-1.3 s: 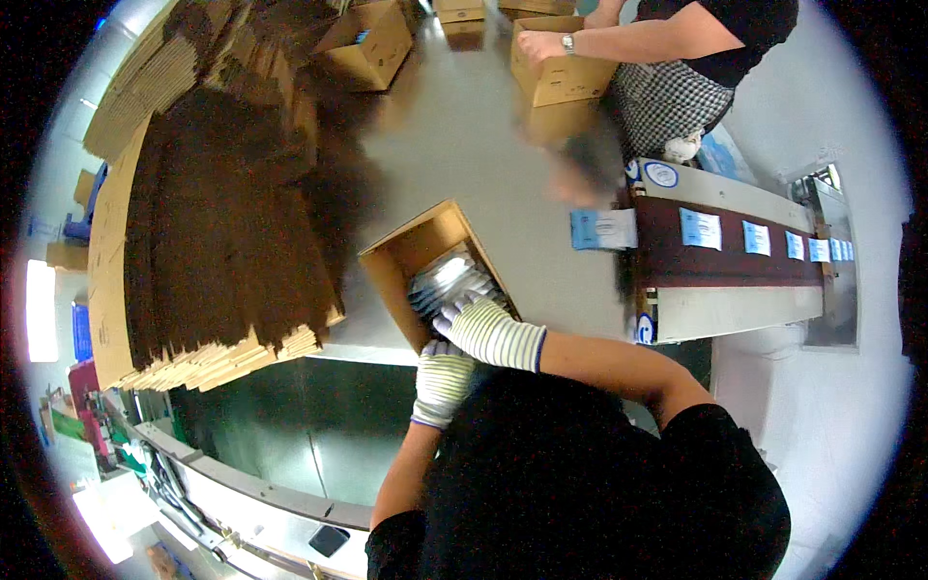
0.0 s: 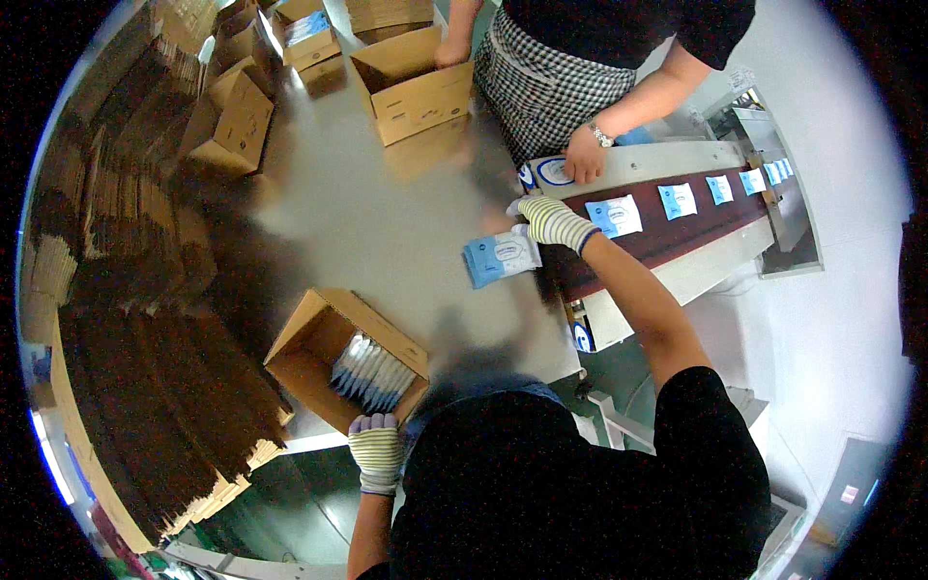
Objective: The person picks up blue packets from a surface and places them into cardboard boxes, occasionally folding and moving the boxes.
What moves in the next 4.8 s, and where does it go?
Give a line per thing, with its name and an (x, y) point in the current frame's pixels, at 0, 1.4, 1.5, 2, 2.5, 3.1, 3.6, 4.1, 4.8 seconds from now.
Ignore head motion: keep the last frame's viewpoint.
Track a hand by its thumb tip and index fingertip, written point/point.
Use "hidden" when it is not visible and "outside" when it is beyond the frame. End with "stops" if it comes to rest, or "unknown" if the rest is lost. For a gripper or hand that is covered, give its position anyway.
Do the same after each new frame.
cardboard box: (348, 362) (398, 305) (419, 282) (464, 283) (510, 241) (604, 230) stops
cardboard box: (84, 442) (84, 442) (84, 442) (84, 442) (84, 442) (252, 369) (426, 353) (582, 457) (584, 450)
bunch of blue packets: (502, 257) (496, 339) (471, 339) (467, 270) (467, 270) hidden hidden hidden hidden
left hand: (401, 423)/(393, 426) (451, 380)/(447, 376) (482, 363)/(481, 356) (482, 369)/(481, 363) (427, 415)/(417, 394) (284, 449)/(270, 437) (437, 490)/(437, 480) (499, 455)/(500, 454) (510, 464)/(508, 459)
right hand: (522, 232)/(515, 215) (510, 365)/(497, 361) (486, 352)/(471, 342) (491, 350)/(491, 320) (513, 276)/(514, 271) (547, 472)/(543, 456) (599, 411)/(601, 392) (686, 409)/(677, 403) (651, 420)/(657, 404)

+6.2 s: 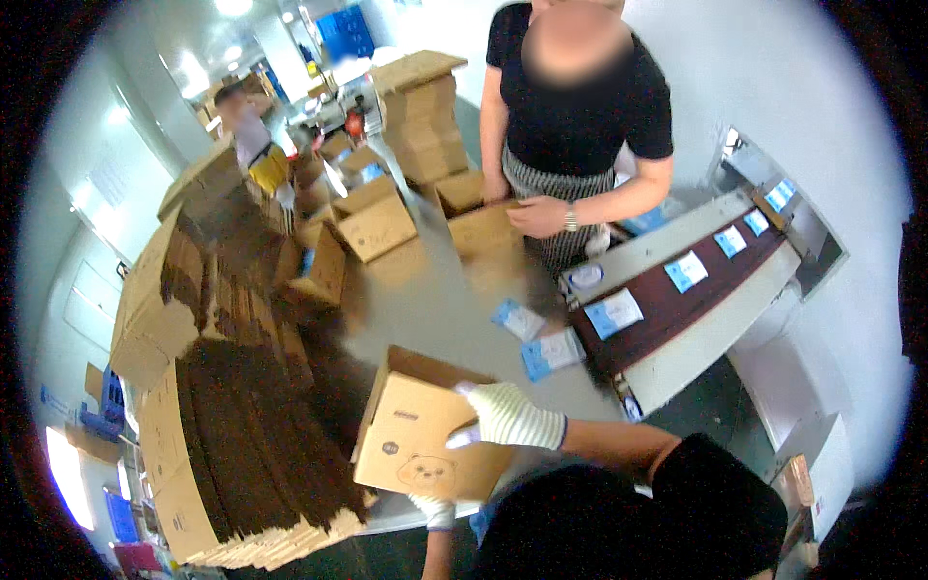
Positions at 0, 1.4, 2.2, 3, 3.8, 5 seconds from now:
cardboard box: (432, 428) (407, 394) (409, 396) (406, 395) (408, 396) (411, 388)
left hand: (401, 477)/(413, 458) (458, 448)/(448, 443) (459, 447)/(448, 444) (458, 447)/(446, 443) (458, 451)/(448, 448) (450, 449)/(437, 451)
right hand: (455, 441)/(458, 394) (459, 452)/(452, 428) (459, 447)/(454, 427) (458, 448)/(451, 427) (460, 446)/(461, 427) (476, 410)/(478, 396)

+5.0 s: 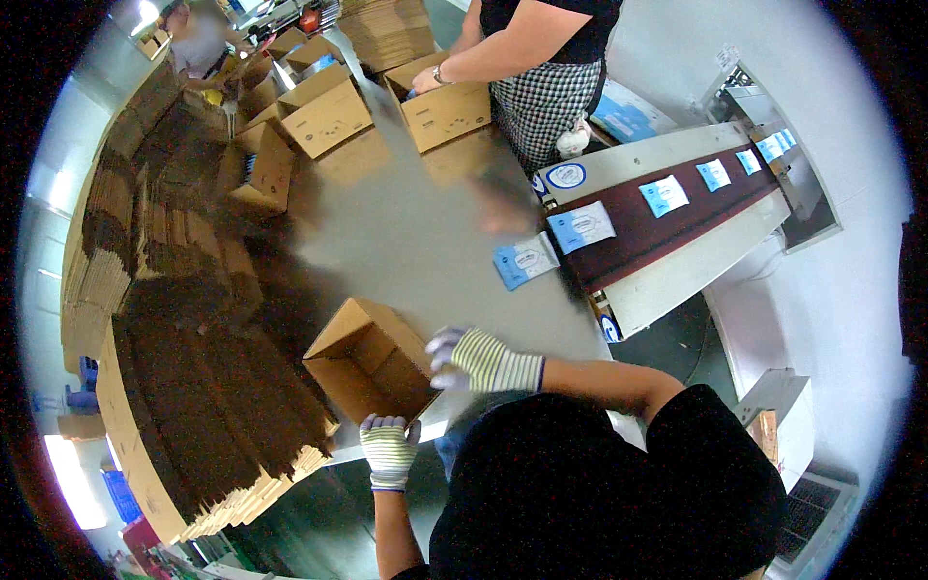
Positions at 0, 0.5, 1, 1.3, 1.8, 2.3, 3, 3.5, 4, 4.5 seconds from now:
cardboard box: (373, 362) (380, 361) (376, 362) (374, 364) (371, 363) (381, 367) (391, 353) (395, 374) (396, 362) (392, 362)
bunch of blue packets: (525, 260) (525, 260) (525, 260) (525, 260) (510, 294) (414, 353) (422, 371) (426, 381) stops
left hand: (418, 424)/(405, 427) (415, 418)/(405, 425) (412, 421)/(403, 425) (412, 422)/(401, 425) (413, 420)/(402, 421) (426, 420)/(420, 420) (436, 423)/(432, 412) (431, 430)/(429, 428) (429, 425)/(426, 425) (429, 428)/(423, 425)
right hand: (443, 385)/(444, 369) (547, 254)/(549, 244) (537, 232)/(537, 221) (530, 242)/(523, 229) (523, 302)/(517, 280) (432, 383)/(419, 350) (379, 485)/(355, 464) outside (462, 565)/(430, 564) (476, 323)/(479, 315)

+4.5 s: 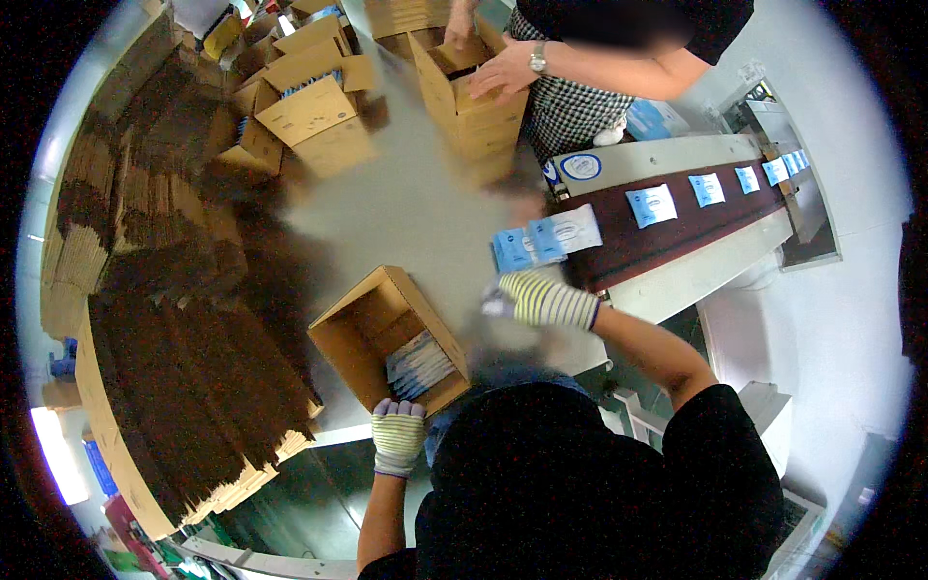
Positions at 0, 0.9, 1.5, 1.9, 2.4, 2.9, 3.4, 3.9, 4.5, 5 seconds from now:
cardboard box: (389, 344) (389, 345) (379, 335) (409, 337) (402, 333) (395, 340) (392, 345) (391, 338) (391, 334) (399, 328)
bunch of blue packets: (528, 248) (531, 275) (425, 350) (409, 352) (404, 345) stops
bunch of blue packets: hidden hidden (538, 248) (538, 248) (538, 248) (538, 248) (526, 248) (513, 348) (526, 332) (540, 349)
left hand: (425, 418)/(419, 415) (420, 413)/(417, 415) (433, 410)/(429, 408) (448, 420)/(446, 413) (440, 410)/(438, 406) (440, 408)/(435, 409) (436, 412)/(431, 410) (443, 410)/(434, 405) (438, 405)/(434, 402) (448, 402)/(438, 397)
right hand: (491, 310)/(492, 301) (535, 276)/(532, 257) (448, 390)/(413, 335) (410, 358)/(391, 340) (460, 339)/(443, 293) (570, 232)/(570, 208) (534, 244)/(527, 228) (523, 349)/(515, 338) (525, 313)/(527, 312) (553, 361)/(547, 327)

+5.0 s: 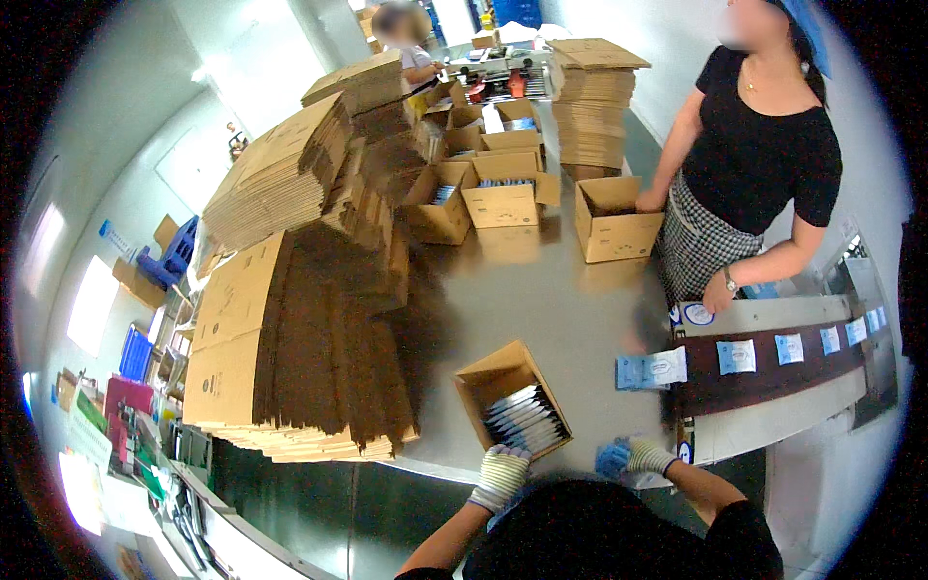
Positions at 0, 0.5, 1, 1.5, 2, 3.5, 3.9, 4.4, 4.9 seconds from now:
cardboard box: (512, 403) (518, 399) (523, 408) (529, 404) (501, 226) stops
cardboard box: (229, 336) (229, 336) (229, 336) (229, 336) (229, 336) (551, 432) (524, 419) (532, 427) (512, 400)
bunch of blue packets: (615, 458) (602, 448) (505, 386) (502, 214) stops
left hand: (528, 467)/(523, 460) (530, 465)/(527, 460) (534, 468)/(532, 466) (513, 459)/(509, 447) (264, 409)/(230, 390) (476, 451)/(476, 444) (455, 448)/(452, 439) (524, 432)/(513, 427) (488, 410)/(486, 415)
right hand: (621, 472)/(627, 445) (608, 456)/(613, 438) (512, 389)/(508, 368) (535, 464)/(539, 459) (431, 306)/(429, 281) (616, 378)/(624, 368) (571, 398)/(575, 380) (561, 414)/(570, 390) (584, 389)/(608, 348)

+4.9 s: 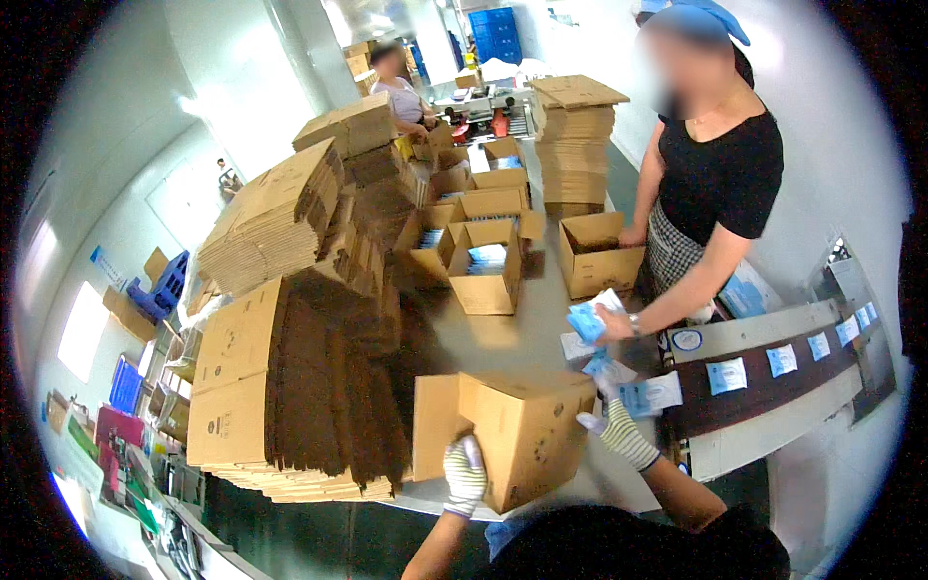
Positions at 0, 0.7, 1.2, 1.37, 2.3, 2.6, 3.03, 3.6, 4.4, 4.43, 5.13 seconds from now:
cardboard box: (508, 435) (506, 426) (484, 415) (472, 417) (507, 443) (514, 446) (500, 441) (484, 453) (468, 472) (467, 473) (461, 489)
bunch of blue packets: (650, 396) (650, 396) (650, 396) (637, 404) (513, 474) (518, 468) (518, 468) hidden hidden hidden hidden
left hand: (485, 445)/(484, 451) (443, 499)/(435, 480) (479, 470)/(473, 465) (470, 470)/(463, 464) (535, 507)/(537, 497) (531, 510)/(530, 507) (484, 520)/(479, 511) outside outside outside (485, 517)/(483, 504)
right hand: (578, 419)/(597, 378) (494, 488)/(476, 485) (633, 383)/(629, 367) (650, 419)/(645, 401) (510, 473)/(507, 467) (546, 497)/(543, 493) (554, 481)/(552, 471) (567, 461)/(562, 444) (556, 462)/(554, 446) (556, 462)/(554, 447) (566, 478)/(560, 467)

